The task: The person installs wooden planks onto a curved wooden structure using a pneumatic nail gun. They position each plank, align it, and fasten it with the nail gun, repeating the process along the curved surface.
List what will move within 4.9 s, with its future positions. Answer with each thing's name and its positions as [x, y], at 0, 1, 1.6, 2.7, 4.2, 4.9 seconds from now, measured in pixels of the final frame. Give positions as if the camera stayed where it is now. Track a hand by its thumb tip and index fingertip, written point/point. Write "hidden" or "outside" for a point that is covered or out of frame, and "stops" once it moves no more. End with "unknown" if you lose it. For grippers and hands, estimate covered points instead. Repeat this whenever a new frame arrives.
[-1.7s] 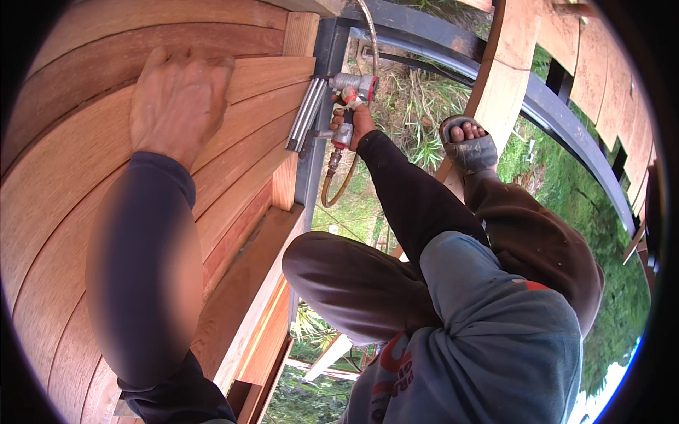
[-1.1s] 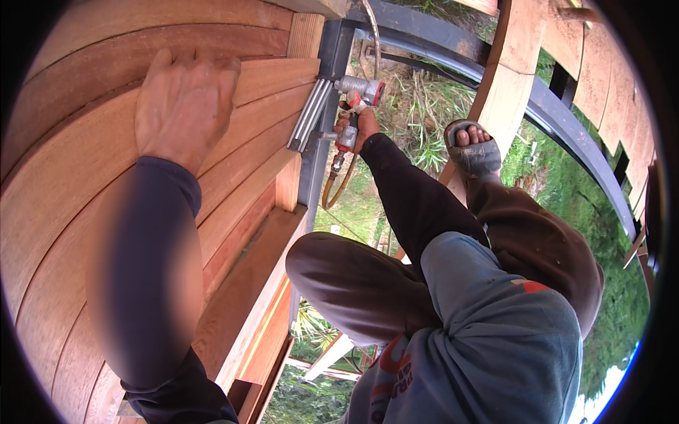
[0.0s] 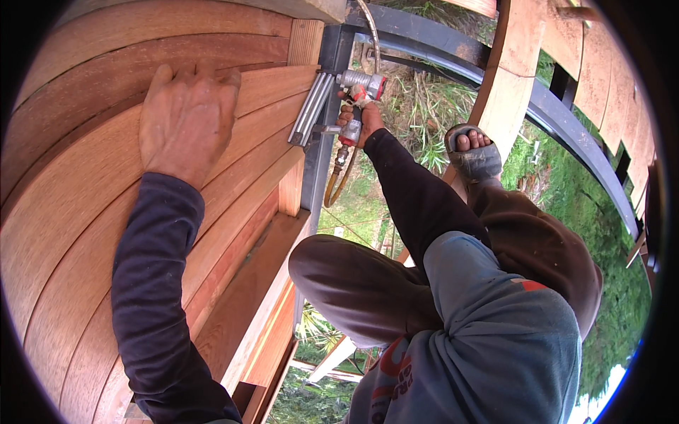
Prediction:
pneumatic nail gun: [344, 102] [518, 26] [535, 45] [535, 35] stops
left hand: [220, 110]/[229, 70] [231, 113]/[227, 61] [237, 114]/[222, 69] [262, 102]/[235, 71] [272, 128]/[229, 93] [271, 124]/[226, 93]
right hand: [355, 94]/[340, 94] [532, 27]/[514, 19] [541, 55]/[535, 61] unknown

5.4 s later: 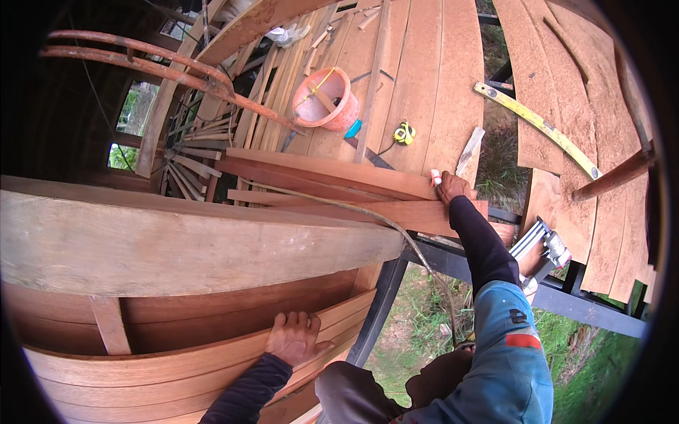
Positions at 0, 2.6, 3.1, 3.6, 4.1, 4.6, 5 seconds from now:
light reddish wooden plank: [334, 172] hidden [22, 228] [47, 321] [28, 256] [28, 247] [20, 247]

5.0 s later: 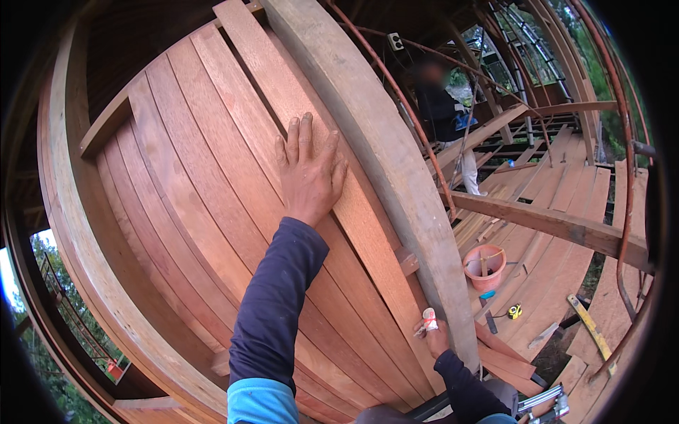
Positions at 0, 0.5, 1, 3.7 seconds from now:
light reddish wooden plank: [334, 175] [329, 178] [341, 211] [365, 251]
left hand: [343, 161]/[334, 133] [354, 170]/[333, 145] [351, 179]/[329, 147] [313, 136]/[304, 121]
right hand: [427, 321]/[418, 331] [425, 315]/[417, 324] [423, 317]/[414, 331] [415, 333]/[418, 324]

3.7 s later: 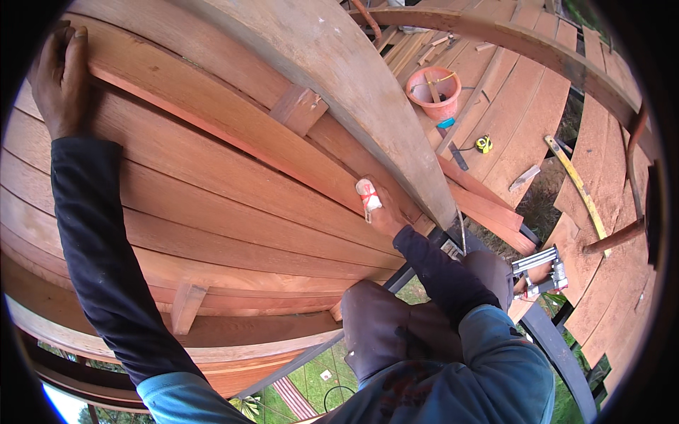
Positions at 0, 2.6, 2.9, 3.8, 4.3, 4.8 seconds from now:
light reddish wooden plank: [228, 119] [294, 171] [247, 143] [238, 125] [178, 96] [175, 84]
right hand: [365, 197]/[366, 183] [325, 212]/[347, 171] [343, 204]/[351, 172] [350, 200]/[354, 172] [353, 199]/[354, 174] [355, 195]/[356, 174]

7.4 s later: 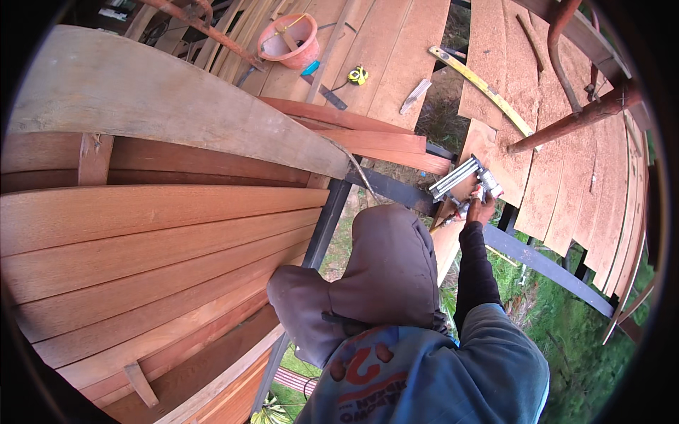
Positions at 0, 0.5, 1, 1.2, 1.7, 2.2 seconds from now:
pneumatic nail gun: [469, 185] [491, 215] stops
light reddish wooden plank: hidden hidden [63, 117] [71, 39] outside [358, 3]
right hand: [476, 192]/[484, 193] [332, 214]/[325, 194] [319, 198]/[340, 193] [357, 167]/[375, 169] [510, 141]/[491, 157] [491, 166]/[490, 179]

